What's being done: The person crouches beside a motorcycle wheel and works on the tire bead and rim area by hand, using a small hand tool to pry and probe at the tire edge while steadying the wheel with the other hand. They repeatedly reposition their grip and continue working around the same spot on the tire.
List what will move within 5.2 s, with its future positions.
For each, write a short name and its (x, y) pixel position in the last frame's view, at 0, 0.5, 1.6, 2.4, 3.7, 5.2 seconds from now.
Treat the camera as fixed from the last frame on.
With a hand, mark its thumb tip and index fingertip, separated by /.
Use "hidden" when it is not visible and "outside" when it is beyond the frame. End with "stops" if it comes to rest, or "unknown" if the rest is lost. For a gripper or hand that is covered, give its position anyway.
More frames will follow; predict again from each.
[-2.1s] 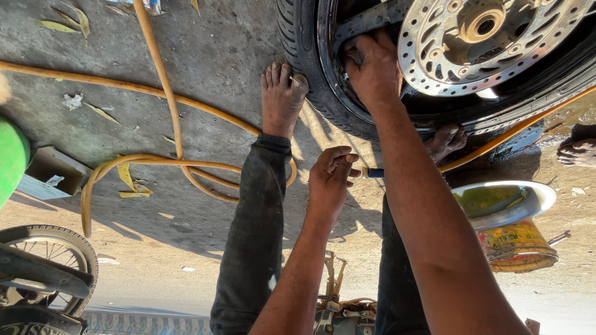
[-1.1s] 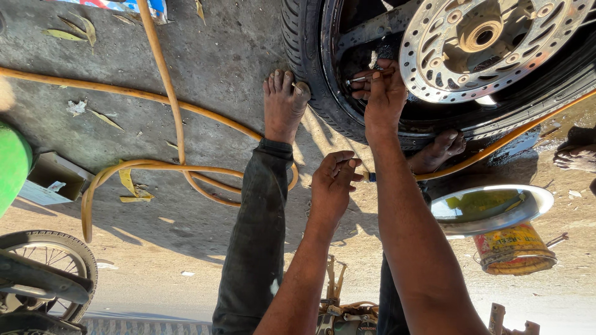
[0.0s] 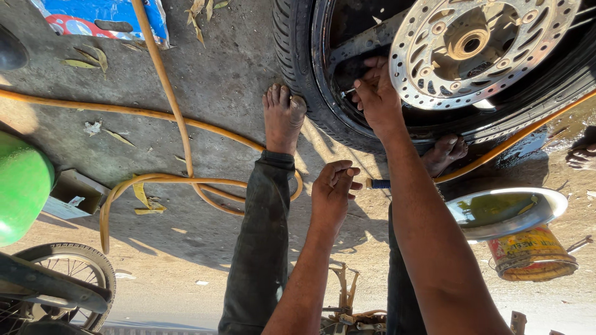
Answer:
left hand: (351, 169)/(351, 164) (349, 169)/(350, 163) (376, 165)/(373, 160) (352, 169)/(349, 164) (346, 167)/(345, 160) (346, 165)/(347, 162)
right hand: (353, 78)/(362, 63) (350, 75)/(359, 77) (365, 62)/(362, 52) (340, 85)/(349, 87) (340, 85)/(348, 85) (340, 83)/(352, 87)

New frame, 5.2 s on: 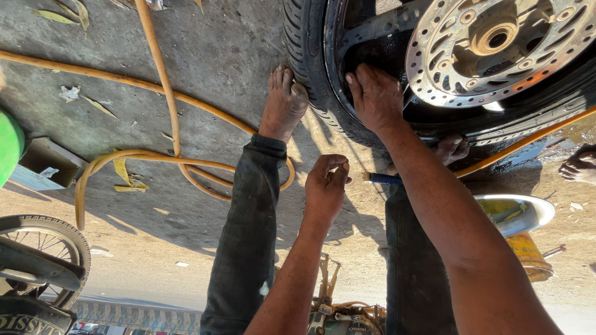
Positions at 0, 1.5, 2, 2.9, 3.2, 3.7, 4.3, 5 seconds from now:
orange air hose with blue nozzle: (382, 179) (381, 106) (367, 79) (356, 83) (359, 82) (357, 83) (356, 83) (339, 142)
left hand: (345, 162)/(345, 158) (354, 163)/(350, 154) (356, 157)/(352, 151) (353, 154)/(350, 144) (345, 150)/(343, 143) (347, 151)/(346, 144) (352, 153)/(354, 147) (346, 151)/(349, 145)
right hand: (347, 73)/(359, 79) (370, 111)/(376, 94) (366, 70)/(370, 65) (366, 60)/(359, 73) (370, 63)/(368, 63) (321, 103)/(370, 61) (328, 104)/(365, 70) (355, 71)/(360, 79)

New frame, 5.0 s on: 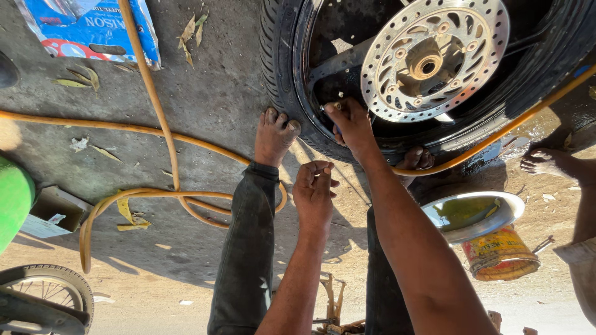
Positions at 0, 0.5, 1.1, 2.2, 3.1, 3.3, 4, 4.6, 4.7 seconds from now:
motorcycle wheel with tire and brake disc: (426, 65) (426, 65) (426, 65) (426, 65) (424, 92) (414, 95) (423, 66) stops
small metal valve tool: (328, 109) hidden hidden hidden hidden hidden (362, 126) stops
left hand: (326, 172)/(327, 166) (315, 174)/(317, 171) (320, 174)/(321, 171) (302, 183)/(300, 182) (312, 195)/(304, 187) (319, 184)/(318, 181) (360, 218)/(353, 203) (363, 225)/(358, 213) (363, 221)/(359, 209)
right hand: (326, 106)/(332, 111) (320, 107)/(324, 104) (323, 107)/(325, 105) (325, 108)/(325, 101) (323, 115)/(329, 107) (337, 128)/(346, 124) (360, 128)/(362, 122) (359, 130)/(354, 121) (359, 131)/(354, 121)

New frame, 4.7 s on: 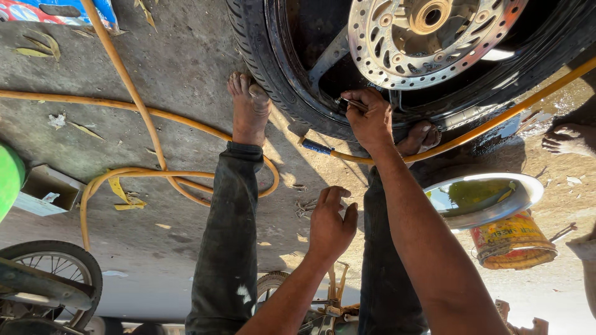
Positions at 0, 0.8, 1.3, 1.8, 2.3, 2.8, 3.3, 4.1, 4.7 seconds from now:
small metal valve tool: (355, 103) (350, 101) (351, 101) (350, 98) (351, 96) (352, 95) (351, 94) (316, 78) (314, 76)
left hand: (353, 207)/(348, 194) (348, 197)/(343, 187) (347, 194)/(342, 186) (383, 192)/(376, 180) (378, 186)/(369, 176) (363, 186)/(355, 178) (378, 184)/(370, 173) (350, 181)/(344, 172) (341, 175)/(335, 167)
right hand: (352, 106)/(346, 95) (342, 100)/(344, 96) (343, 99)/(343, 96) (338, 93)/(340, 90) (338, 91)/(342, 88) (341, 91)/(343, 89) (337, 88)/(341, 86) (312, 67)/(314, 66) (310, 64)/(313, 65)

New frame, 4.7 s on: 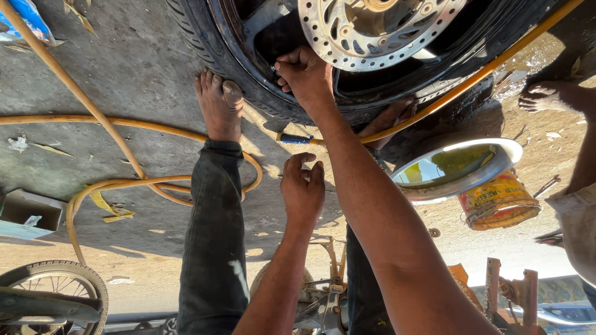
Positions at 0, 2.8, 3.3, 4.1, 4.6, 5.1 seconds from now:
motorcycle wheel with tire and brake disc: (372, 19) hidden hidden outside stops
small metal valve tool: (277, 68) hidden hidden (235, 11) (247, 34) (247, 32)
left hand: (318, 164)/(312, 157) (294, 172)/(288, 163) (287, 168)/(282, 156) (288, 160)/(286, 153) (313, 154)/(312, 149) (317, 154)/(314, 149)

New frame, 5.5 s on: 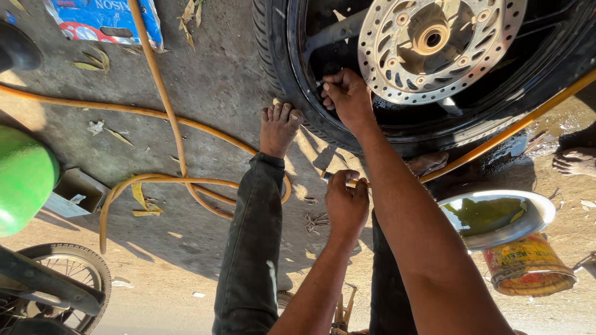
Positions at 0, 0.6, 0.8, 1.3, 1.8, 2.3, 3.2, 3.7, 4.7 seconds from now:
small metal valve tool: (322, 84) (329, 92) (336, 89) (334, 90) (337, 93) hidden hidden hidden hidden
left hand: (361, 181)/(357, 175) (368, 175)/(364, 168) (363, 183)/(358, 177) (355, 177)/(351, 172) (344, 177)/(337, 172) (330, 178)/(329, 172) (326, 171)/(325, 166) (329, 175)/(325, 170) (293, 165)/(284, 153)
right hand: (320, 77)/(320, 74) (328, 90)/(330, 86) (339, 91)/(342, 86) (336, 89)/(339, 86) (342, 82)/(344, 88) (320, 93)/(327, 85) (319, 95)/(324, 89) (323, 94)/(327, 90) (322, 182)/(328, 166)

